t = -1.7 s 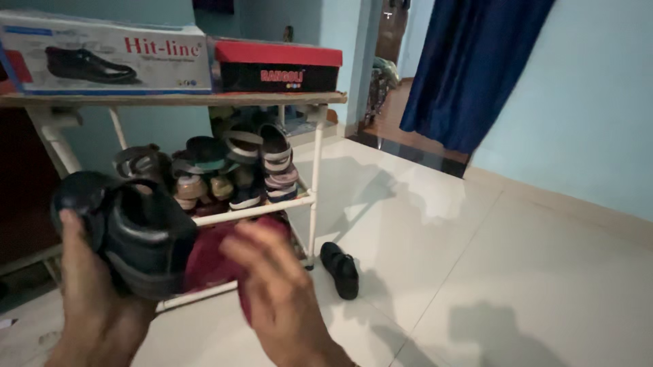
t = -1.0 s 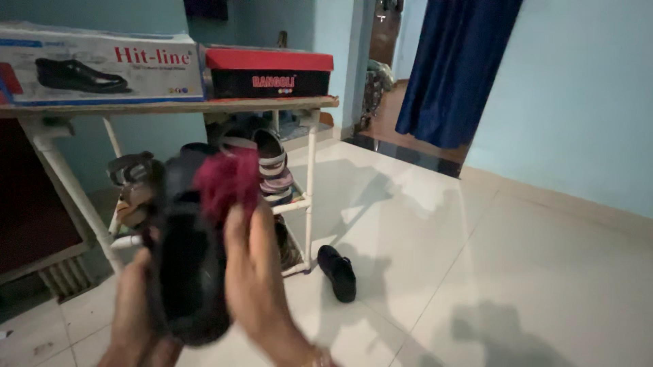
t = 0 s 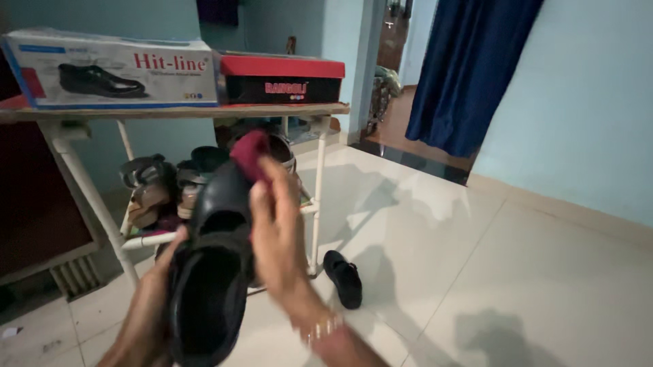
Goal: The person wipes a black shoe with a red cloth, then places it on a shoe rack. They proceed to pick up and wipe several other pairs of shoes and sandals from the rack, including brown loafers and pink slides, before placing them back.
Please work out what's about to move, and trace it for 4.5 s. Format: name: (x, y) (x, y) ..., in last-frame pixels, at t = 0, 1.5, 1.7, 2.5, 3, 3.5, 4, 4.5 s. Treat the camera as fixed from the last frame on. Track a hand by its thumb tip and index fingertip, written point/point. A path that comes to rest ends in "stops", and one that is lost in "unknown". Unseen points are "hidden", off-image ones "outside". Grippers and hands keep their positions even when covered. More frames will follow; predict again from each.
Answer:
black strap shoe: (212, 260) (212, 234) (206, 230) (209, 224) (176, 233) (139, 215) (142, 209) (156, 204)
red cloth: (250, 153) (217, 315) (213, 317) (268, 326) (221, 272) (220, 252) (232, 225) (231, 263)
left hand: (179, 226)/(221, 236) (165, 225)/(192, 217) (155, 218)/(183, 215) (170, 210)/(189, 191) (127, 213)/(172, 205) (83, 225)/(112, 208) (121, 216)/(151, 199) (104, 205)/(141, 199)
right hand: (263, 196)/(261, 171) (176, 335)/(199, 251) (181, 349)/(203, 255) (234, 279)/(224, 272) (220, 327)/(188, 293) (193, 322)/(159, 263) (203, 250)/(252, 193) (243, 244)/(260, 206)

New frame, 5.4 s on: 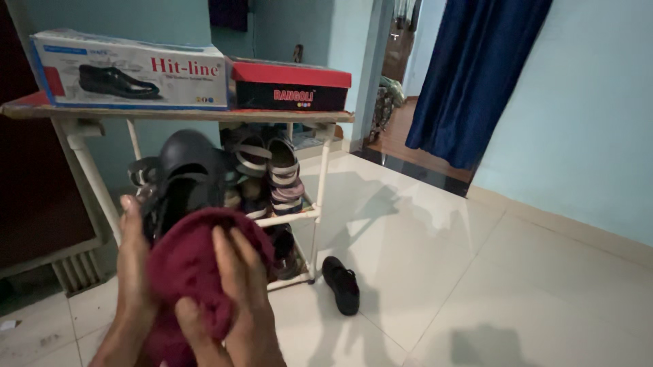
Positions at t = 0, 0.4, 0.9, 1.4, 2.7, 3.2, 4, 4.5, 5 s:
black strap shoe: (187, 183) (190, 178) (186, 233) (202, 260) (203, 279) (119, 180) (153, 208) (211, 268) (179, 243)
red cloth: (199, 265) (198, 260) (236, 244) (258, 141) (193, 210) (180, 213) (238, 259) (245, 155) (222, 250)
left hand: (121, 193)/(152, 197) (144, 204)/(185, 208) (158, 219)/(189, 225) (185, 214)/(205, 196) (195, 223)/(207, 209) (110, 195)/(151, 183) (87, 212)/(155, 185) (172, 214)/(206, 223) (134, 226)/(167, 232)
right hand: (197, 289)/(223, 228) (196, 287)/(226, 224) (204, 253)/(230, 192) (246, 151)/(253, 121) (224, 244)/(220, 205) (212, 311)/(189, 258) (244, 232)/(243, 200) (226, 176)/(232, 151) (222, 254)/(223, 247)

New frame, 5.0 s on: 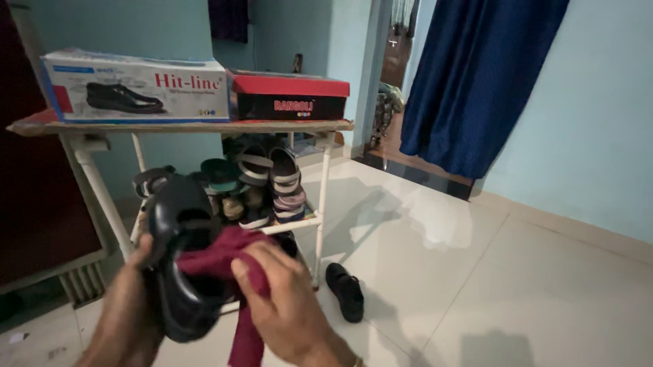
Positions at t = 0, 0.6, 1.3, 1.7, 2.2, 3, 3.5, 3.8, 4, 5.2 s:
black strap shoe: (186, 255) (183, 268) (176, 172) (180, 166) (190, 176) stops
black strap shoe: (345, 292) (345, 292) (345, 292) (345, 292) (345, 292) (345, 292) (345, 292) (345, 291) (341, 303) (229, 323)
red cloth: (230, 263) (216, 277) (195, 214) (194, 217) (207, 210) (316, 242) (350, 282) (351, 286) (352, 293) (278, 275)
left hand: (142, 239)/(174, 244) (148, 269)/(161, 275) (163, 198)/(138, 159) (167, 201)/(153, 181) (165, 201)/(135, 165) (296, 243)/(304, 241) (333, 285)/(332, 280) (337, 302)/(335, 297) (338, 302)/(340, 301) (209, 305)/(219, 304)
right hand: (230, 267)/(231, 260) (201, 311)/(199, 287) (176, 180)/(183, 168) (180, 180)/(194, 165) (204, 182)/(213, 156) (307, 254)/(317, 235) (351, 294)/(359, 279) (352, 320)/(359, 289) (351, 319)/(358, 294) (265, 291)/(285, 265)

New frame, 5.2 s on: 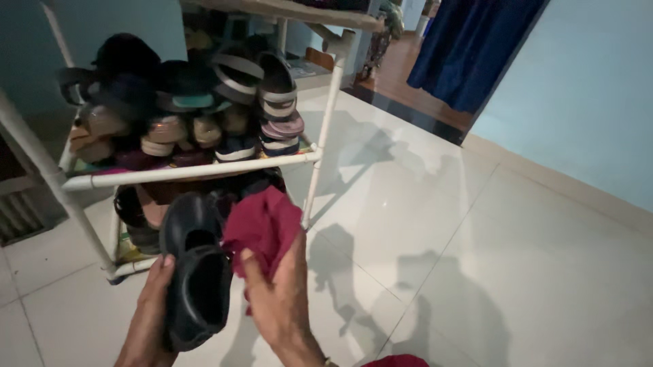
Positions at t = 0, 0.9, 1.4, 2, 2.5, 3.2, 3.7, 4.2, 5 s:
black strap shoe: (196, 271) (141, 230) (134, 278) (123, 258) (130, 278) (145, 287) (143, 274) (94, 257) (106, 240)
red cloth: (263, 229) (91, 240) (82, 195) (59, 252) (108, 216) (107, 221) (124, 197) (98, 263) (68, 292)
left hand: (166, 261)/(181, 257) (114, 254)/(131, 239) (83, 258)/(115, 248) (68, 265)/(95, 244) (67, 266)/(107, 256) (92, 261)/(127, 258) (89, 257)/(130, 261) (30, 252)/(79, 233) (60, 260)/(112, 258)
right hand: (246, 252)/(273, 216) (111, 268)/(107, 245) (97, 230)/(86, 202) (100, 256)/(77, 248) (123, 224)/(115, 209) (124, 226)/(110, 213) (138, 198)/(130, 181) (90, 242)/(107, 223) (111, 322)/(77, 305)

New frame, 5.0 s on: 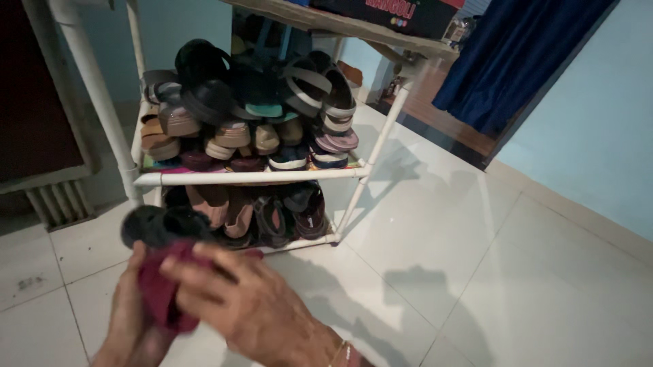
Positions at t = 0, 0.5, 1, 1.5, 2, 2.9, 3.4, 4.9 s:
black strap shoe: (163, 232) (139, 235) (150, 224) (156, 218) (196, 231) (216, 245) (223, 256) (157, 233)
red cloth: (168, 283) (183, 243) (252, 225) (246, 251) (264, 227) (233, 195) (226, 176) (246, 224)
left hand: (136, 250)/(177, 251) (139, 241)/(181, 222) (189, 229)/(181, 226) (186, 224)/(194, 217) (161, 238)/(191, 217) (189, 237)/(218, 239) (191, 243)/(217, 242) (113, 233)/(159, 224)
right hand: (203, 316)/(175, 296) (188, 290)/(192, 246) (249, 227)/(262, 201) (281, 222)/(270, 216) (267, 229)/(268, 211) (250, 210)/(251, 189) (244, 199)/(224, 181) (252, 225)/(259, 197)

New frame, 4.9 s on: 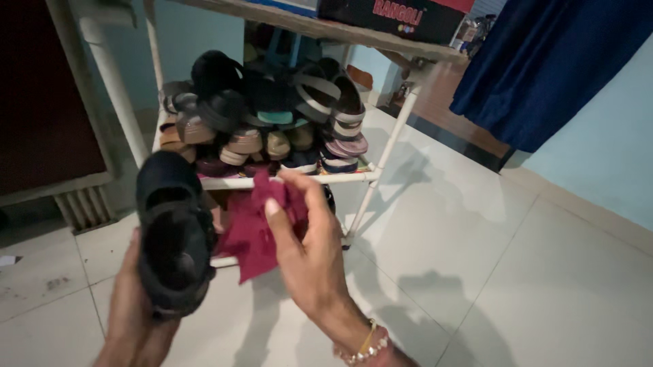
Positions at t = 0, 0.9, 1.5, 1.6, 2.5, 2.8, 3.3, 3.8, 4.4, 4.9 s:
black strap shoe: (173, 234) (196, 214) (206, 216) (206, 219) (188, 193) (232, 275) (203, 291) (206, 223) (143, 225) (211, 216)
red cloth: (257, 226) (238, 225) (240, 268) (232, 257) (238, 233) (220, 193) (207, 187) (259, 196) (209, 260) (324, 320)
left hand: (133, 235)/(176, 226) (168, 224)/(187, 210) (176, 231)/(184, 212) (172, 227)/(182, 205) (193, 241)/(170, 203) (206, 249)/(205, 225) (186, 252)/(189, 222) (167, 227)/(167, 196) (112, 226)/(154, 208) (169, 220)/(209, 205)
right hand: (264, 227)/(270, 200) (188, 341)/(212, 242) (233, 255)/(228, 242) (224, 267)/(230, 241) (245, 264)/(245, 251) (205, 220)/(213, 169) (197, 243)/(192, 198) (259, 211)/(262, 205) (257, 296)/(228, 262) (316, 242)/(321, 219)

